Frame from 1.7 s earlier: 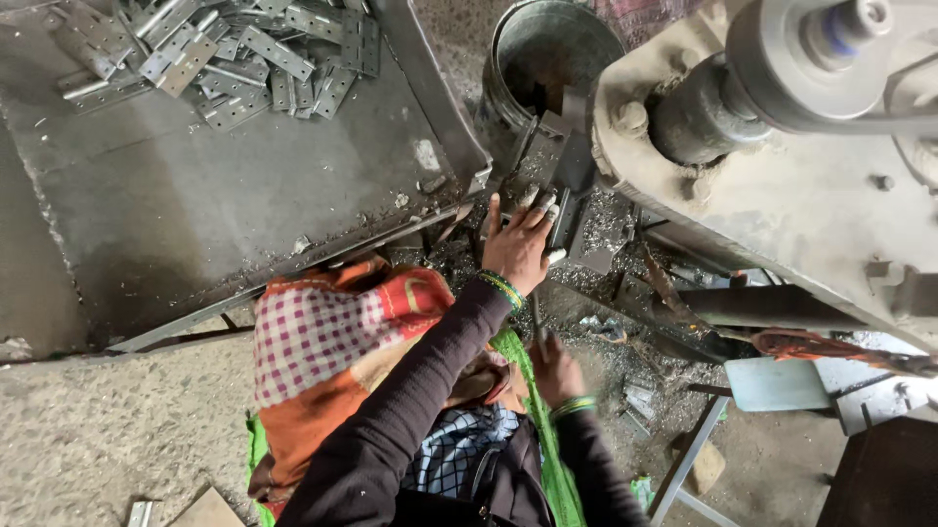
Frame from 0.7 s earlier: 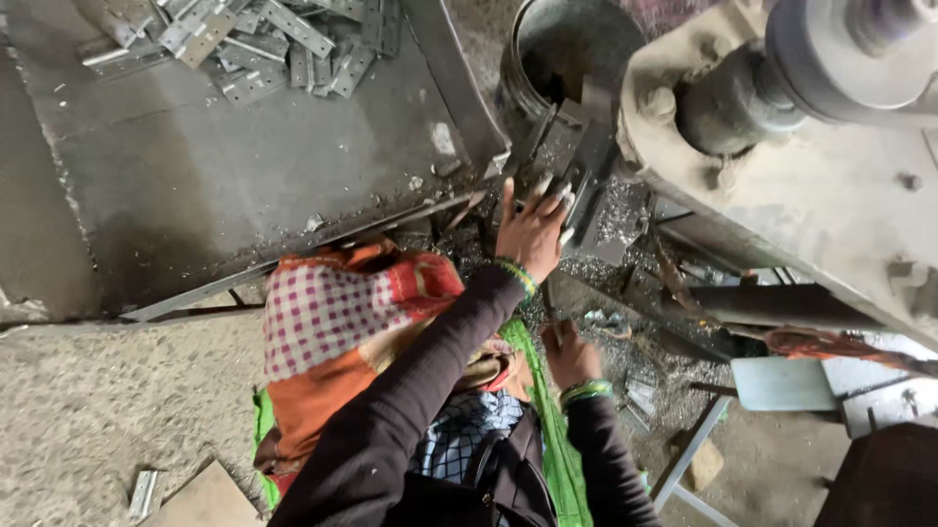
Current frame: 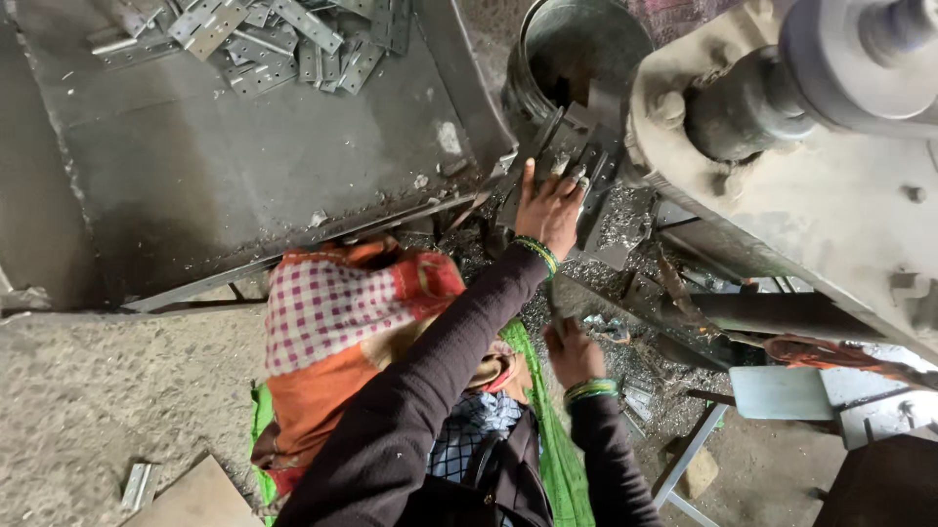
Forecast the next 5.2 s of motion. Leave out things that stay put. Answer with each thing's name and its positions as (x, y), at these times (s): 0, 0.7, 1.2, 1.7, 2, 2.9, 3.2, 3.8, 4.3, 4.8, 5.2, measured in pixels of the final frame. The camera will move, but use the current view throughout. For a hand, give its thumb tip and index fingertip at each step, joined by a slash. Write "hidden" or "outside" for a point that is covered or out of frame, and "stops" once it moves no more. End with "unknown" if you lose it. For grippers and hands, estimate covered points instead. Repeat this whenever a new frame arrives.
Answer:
bent metal lever handle: (554, 305) (545, 309) (551, 302) (555, 294) (558, 290) (570, 319) (567, 311) (554, 286) (552, 279) (552, 292) (546, 288)
bunch of steel hinges: hidden hidden hidden hidden hidden (377, 8) (377, 9) (327, 131) (300, 180) (300, 183) (281, 185)
left hand: (566, 217)/(577, 185) (568, 212)/(580, 182) (577, 200)/(584, 174) (580, 213)/(582, 185) (550, 228)/(560, 200) (381, 5)/outside (385, 11)/outside (329, 121)/(332, 80) (335, 146)/(341, 123) (357, 154)/(362, 141) (355, 158)/(357, 152)
right hand: (544, 335)/(554, 331) (536, 336)/(547, 335) (546, 334)/(555, 335) (551, 327)/(564, 321) (555, 325)/(570, 317) (558, 338)/(569, 332) (557, 339)/(567, 332) (549, 324)/(567, 314) (547, 316)/(566, 312) (542, 323)/(564, 311) (540, 328)/(559, 320)

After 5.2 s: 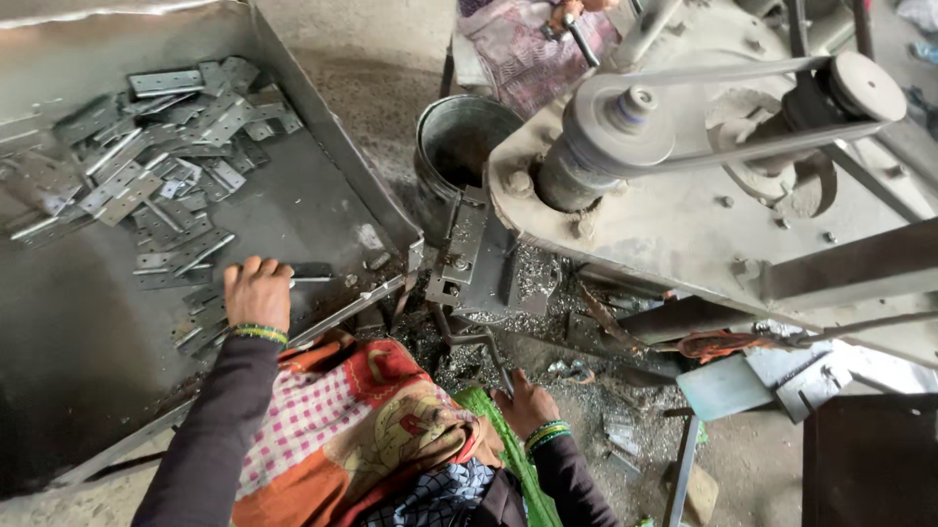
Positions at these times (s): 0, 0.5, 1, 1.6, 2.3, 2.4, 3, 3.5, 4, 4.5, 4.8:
bent metal lever handle: (492, 351) (495, 353) (497, 351) (498, 360) (494, 368) (489, 371) (494, 373) (494, 367) (497, 362) stops
steel hinge: (305, 272) (411, 250) (498, 271) (492, 275) (493, 277) (492, 272) (496, 251) (498, 238) (494, 225) (493, 220) hidden
left hand: (283, 277)/(285, 272) (419, 280)/(394, 257) (491, 292)/(479, 270) (490, 307)/(482, 275) (481, 312)/(482, 278) (480, 309)/(482, 278) (486, 293)/(490, 261) (492, 273)/(492, 247) (494, 265)/(495, 243) (509, 277)/(494, 237) (483, 325)/(480, 300)
right hand: (497, 391)/(513, 379) (498, 390)/(513, 381) (497, 389)/(513, 380) (499, 393)/(511, 384) (498, 399)/(508, 395) (492, 409)/(496, 396) (492, 402)/(502, 403) (497, 397)/(507, 397) (502, 399)/(512, 401) (503, 389)/(514, 388) (498, 387)/(514, 383)

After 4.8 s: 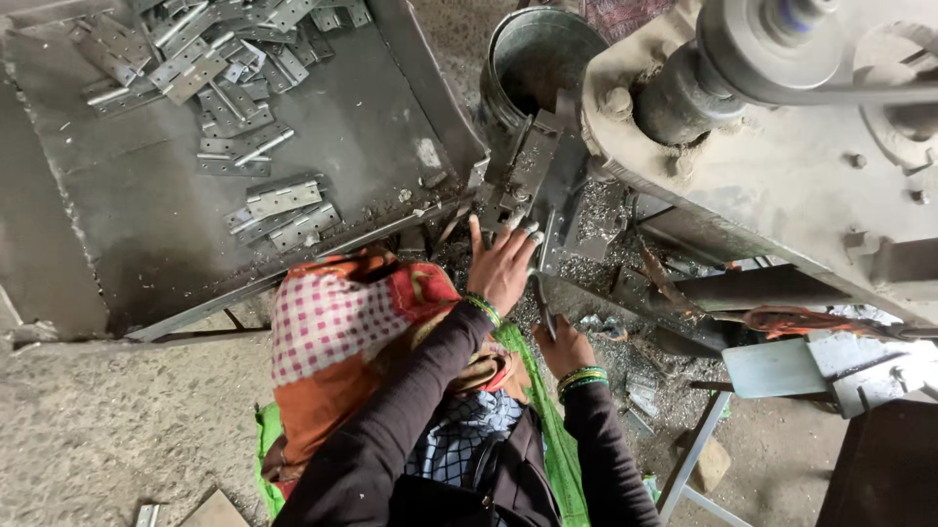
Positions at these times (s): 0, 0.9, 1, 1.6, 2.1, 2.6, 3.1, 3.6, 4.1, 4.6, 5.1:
steel hinge: (544, 242) (549, 212) (553, 207) (561, 184) (564, 178) (564, 169) (564, 172) (562, 165) (568, 162) (567, 157) hidden
left hand: (534, 262)/(535, 236) (539, 250)/(539, 208) (546, 246)/(543, 206) (553, 229)/(554, 193) (548, 221)/(551, 194) (543, 219)/(550, 194) (545, 214)/(549, 200) (540, 213)/(546, 197) (552, 198)/(555, 185) (549, 217)/(557, 185) (379, 215)/(386, 190)
right hand: (536, 327)/(552, 326) (536, 332)/(550, 331) (536, 334)/(548, 336) (542, 346)/(543, 333) (537, 337)/(547, 338) (539, 334)/(548, 333) (527, 341)/(539, 341) (521, 345)/(531, 335) (529, 346)/(541, 333) (542, 332)/(551, 334) (545, 321)/(559, 322)

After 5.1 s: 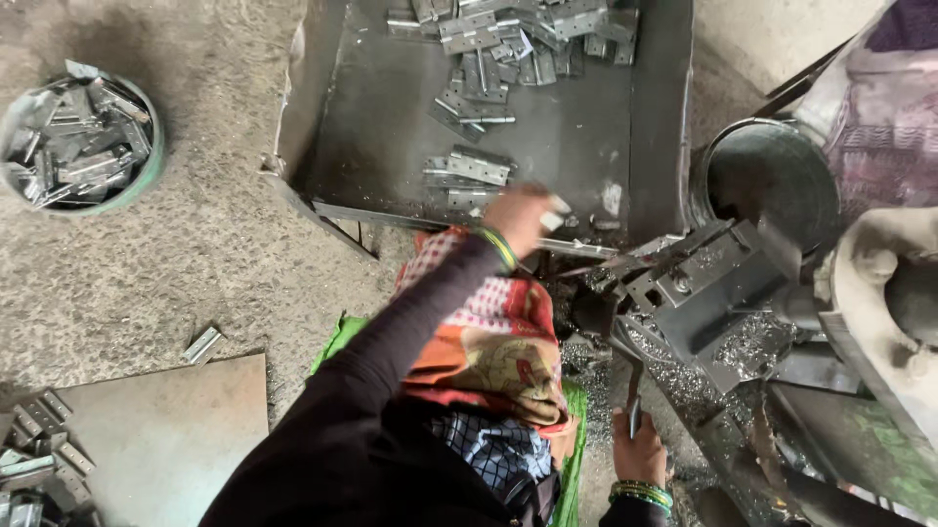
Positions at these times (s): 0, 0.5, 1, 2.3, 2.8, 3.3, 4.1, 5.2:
bent metal lever handle: (636, 375) (639, 381) (639, 379) (628, 394) (630, 391) (626, 398) stops
steel hinge: hidden hidden hidden (699, 344) (691, 349) (696, 324) (698, 317) (726, 294)
left hand: (541, 228)/(561, 212) (477, 177)/(488, 154) (488, 173)/(483, 132) (668, 358)/(701, 341) (654, 340)/(693, 344) (659, 367)/(685, 328) (662, 346)/(684, 318) (685, 322)/(709, 303)
right hand: (619, 411)/(630, 420) (621, 414)/(630, 427) (618, 412)/(629, 417) (609, 415)/(617, 422) (607, 413)/(617, 419) (607, 413)/(622, 418) (607, 431)/(608, 433) (611, 426)/(614, 424)

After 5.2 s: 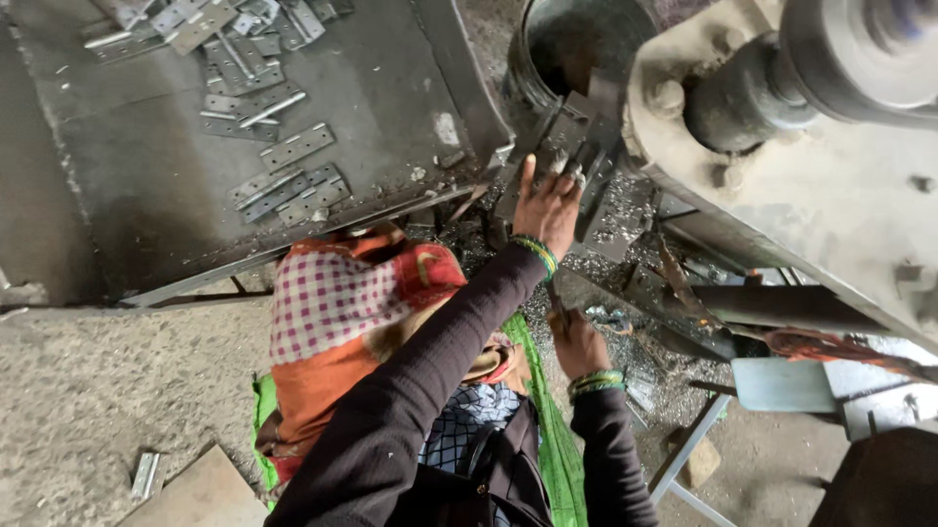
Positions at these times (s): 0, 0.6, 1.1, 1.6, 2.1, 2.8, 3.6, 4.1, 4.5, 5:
steel hinge: (585, 164) (587, 143) (589, 134) hidden hidden hidden hidden hidden hidden hidden
steel hinge: hidden hidden hidden (567, 234) (576, 202) (577, 195) (586, 173) (586, 172) (590, 172) (591, 154)
left hand: (564, 207)/(576, 179) (574, 192)/(583, 165) (580, 185)/(589, 150) (553, 240)/(567, 228) (579, 243)/(584, 203) (558, 236)/(564, 206) (565, 219)/(572, 188) (563, 219)/(574, 195) (563, 220)/(574, 194) (569, 203)/(579, 184)
right hand: (554, 325)/(556, 321) (548, 330)/(556, 337) (543, 324)/(551, 331) (542, 314)/(558, 317) (542, 316)/(556, 318) (544, 331)/(553, 334) (548, 328)/(552, 328) (557, 322)/(562, 328) (536, 330)/(547, 324) (532, 336)/(537, 323)

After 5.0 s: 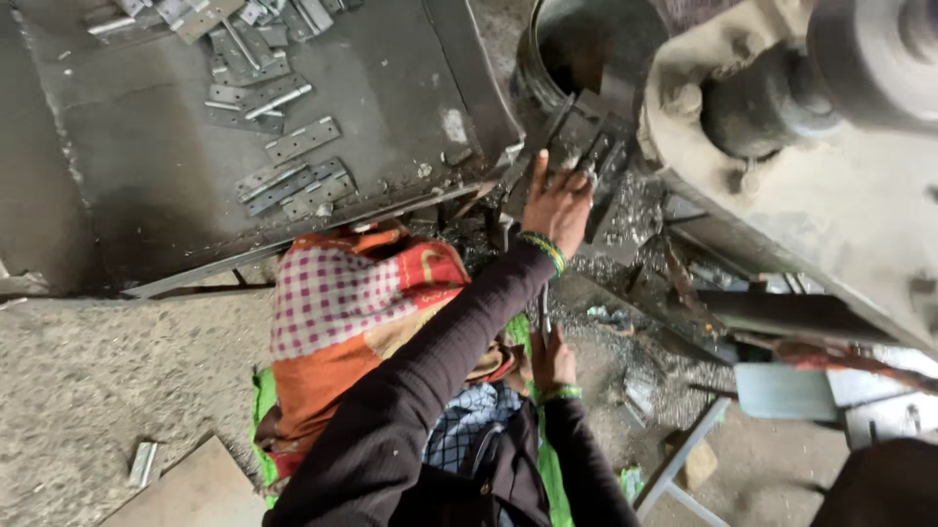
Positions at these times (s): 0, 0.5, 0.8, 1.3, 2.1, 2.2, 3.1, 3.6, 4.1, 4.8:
bent metal lever handle: (544, 303) (546, 303) (554, 295) (549, 297) (557, 273) (558, 273) (558, 275) (558, 291) stops
steel hinge: hidden hidden hidden hidden hidden (273, 174) (248, 169) (580, 195) (576, 210) (582, 199)
left hand: (576, 204)/(586, 185) (586, 180)/(595, 163) (578, 192)/(590, 166) (577, 205)/(585, 184) (305, 162)/(288, 136) (282, 173)/(261, 135) (267, 180)/(246, 154) (553, 226)/(564, 207) (564, 245)/(565, 201) (567, 240)/(574, 200)
right hand: (534, 336)/(538, 323) (538, 333)/(546, 332) (550, 323)/(559, 327) (542, 330)/(551, 330) (554, 309)/(567, 312) (556, 309)/(568, 315) (553, 311)/(566, 308) (550, 319)/(559, 317) (549, 326)/(565, 320) (562, 329)/(562, 329)

